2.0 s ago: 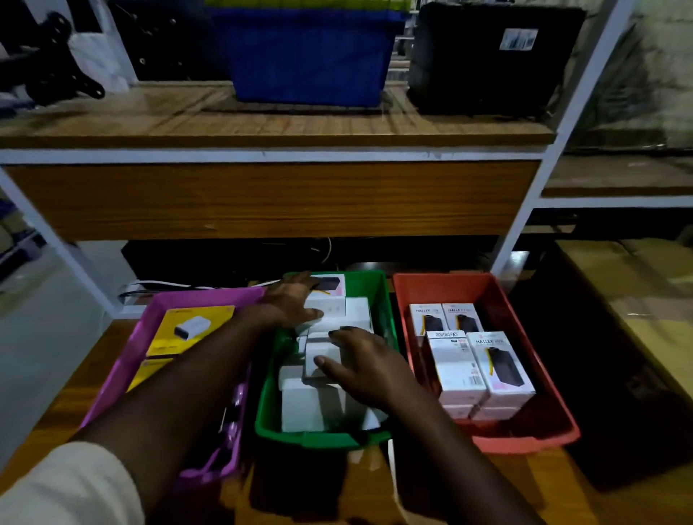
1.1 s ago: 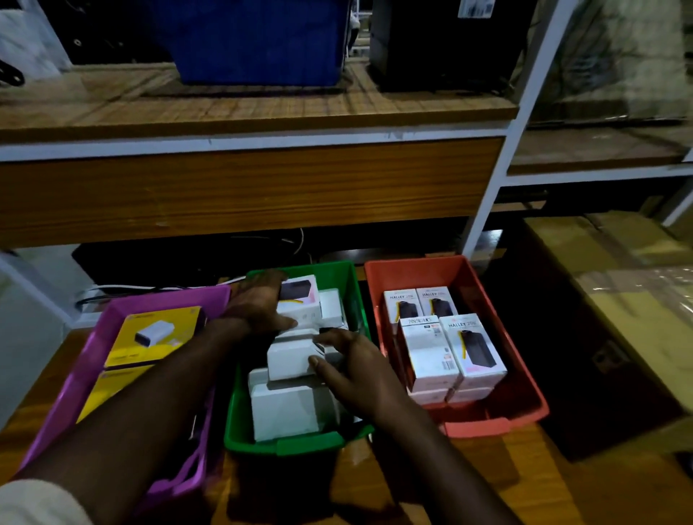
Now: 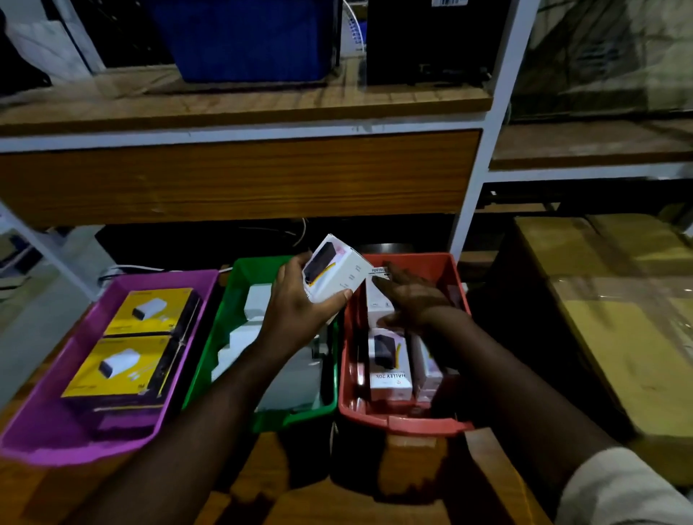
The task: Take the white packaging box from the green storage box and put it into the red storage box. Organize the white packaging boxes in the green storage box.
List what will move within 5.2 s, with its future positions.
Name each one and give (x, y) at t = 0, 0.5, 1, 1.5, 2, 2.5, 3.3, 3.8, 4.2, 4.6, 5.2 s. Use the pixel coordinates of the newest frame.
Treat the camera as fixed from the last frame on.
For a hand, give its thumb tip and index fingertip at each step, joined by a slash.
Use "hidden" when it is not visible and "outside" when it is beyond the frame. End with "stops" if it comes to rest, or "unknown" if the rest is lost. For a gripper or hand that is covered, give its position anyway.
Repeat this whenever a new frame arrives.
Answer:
white printed product box: (336, 268) (370, 290) (382, 301) (414, 311) (428, 341) (430, 337) (434, 346) stops
white product box with barcode labels: (379, 297) (394, 296) (394, 296) (394, 296) (394, 296) (391, 294) (389, 294) (389, 296) stops
white Halley product box: (433, 312) (423, 302) (415, 297) (428, 290) stops
plain white box: (246, 337) (246, 337) (246, 337) (246, 337) (246, 337) (246, 337) (246, 337) (246, 337) (246, 337) (233, 342) (240, 286)
left hand: (348, 294)/(316, 257) (380, 312)/(343, 274) (390, 321)/(357, 280) (403, 317)/(416, 315) (389, 361)/(401, 294) (374, 332)/(410, 292) (388, 360)/(406, 310) (391, 375)/(401, 321) (305, 354)/(319, 341) (247, 358)/(249, 321) (240, 288)/(257, 295)
right hand: (376, 323)/(374, 273) (441, 387)/(414, 310) (418, 335)/(409, 270) (409, 323)/(419, 286) (415, 357)/(438, 318) (415, 383)/(436, 316) (415, 383)/(431, 313) (414, 371)/(427, 307) (338, 360)/(321, 345) (239, 323)/(260, 327) (239, 312)/(271, 277)

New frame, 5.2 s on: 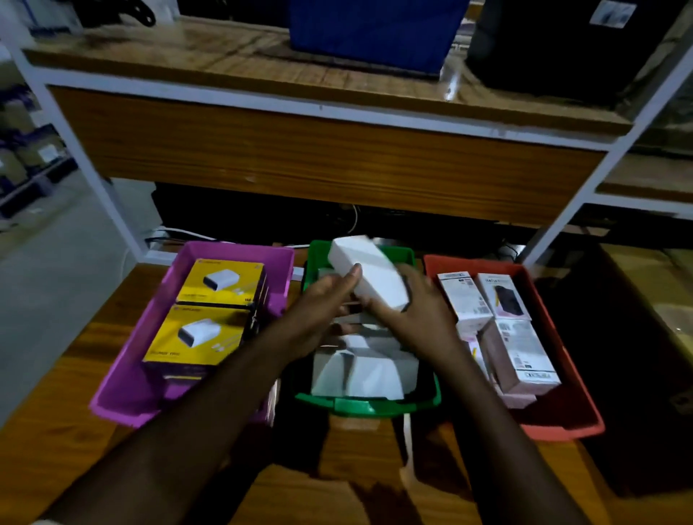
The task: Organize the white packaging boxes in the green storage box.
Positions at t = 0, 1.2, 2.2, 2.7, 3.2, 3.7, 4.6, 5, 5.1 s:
plain white box: (368, 272) (349, 274) (380, 272) stops
plain white box: (363, 342) (360, 338) (380, 293) (366, 280) (353, 313) (352, 311) (380, 315) stops
plain white box: (364, 373) (364, 373) (364, 373) (364, 373) (364, 373) (369, 373) (412, 281) (438, 287) (438, 287)
plain white box: hidden hidden hidden hidden hidden hidden (380, 376) (384, 351) (381, 337)
left hand: (360, 273)/(364, 281) (350, 326)/(341, 322) (360, 268)/(356, 274) (354, 258)/(350, 247) (357, 355)/(349, 332) (354, 384)/(360, 351) (358, 393)/(352, 367) (357, 369)/(357, 330) (354, 359)/(353, 318)
right hand: (365, 298)/(388, 266) (356, 299)/(363, 259) (395, 294)/(404, 276) (368, 315)/(383, 256) (360, 342)/(364, 299) (357, 331)/(368, 307) (409, 324)/(431, 271) (424, 322)/(448, 273) (423, 322)/(449, 274)

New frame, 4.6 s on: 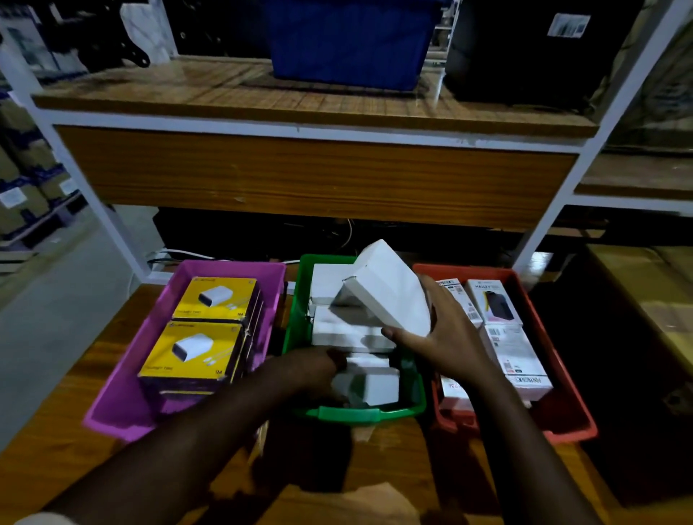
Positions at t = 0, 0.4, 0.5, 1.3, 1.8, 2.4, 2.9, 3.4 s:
plain white box: (389, 288) (413, 292) (414, 292) (411, 297) (403, 301) (400, 303) (350, 315) (344, 314)
plain white box: (366, 384) (366, 359) (362, 344) (363, 372) (360, 364) (361, 368) (348, 371) (348, 371)
left hand: (346, 403)/(341, 377) (342, 378)/(343, 340) (339, 368)/(338, 327) (340, 386)/(345, 348) (352, 355)/(359, 335) (337, 383)/(356, 329) (325, 348)/(303, 277) (328, 333)/(327, 285)
right hand: (387, 330)/(408, 278) (401, 328)/(424, 279) (401, 328)/(425, 280) (400, 325)/(418, 284) (394, 330)/(410, 288) (390, 335)/(413, 287) (362, 341)/(373, 285) (353, 340)/(356, 291)

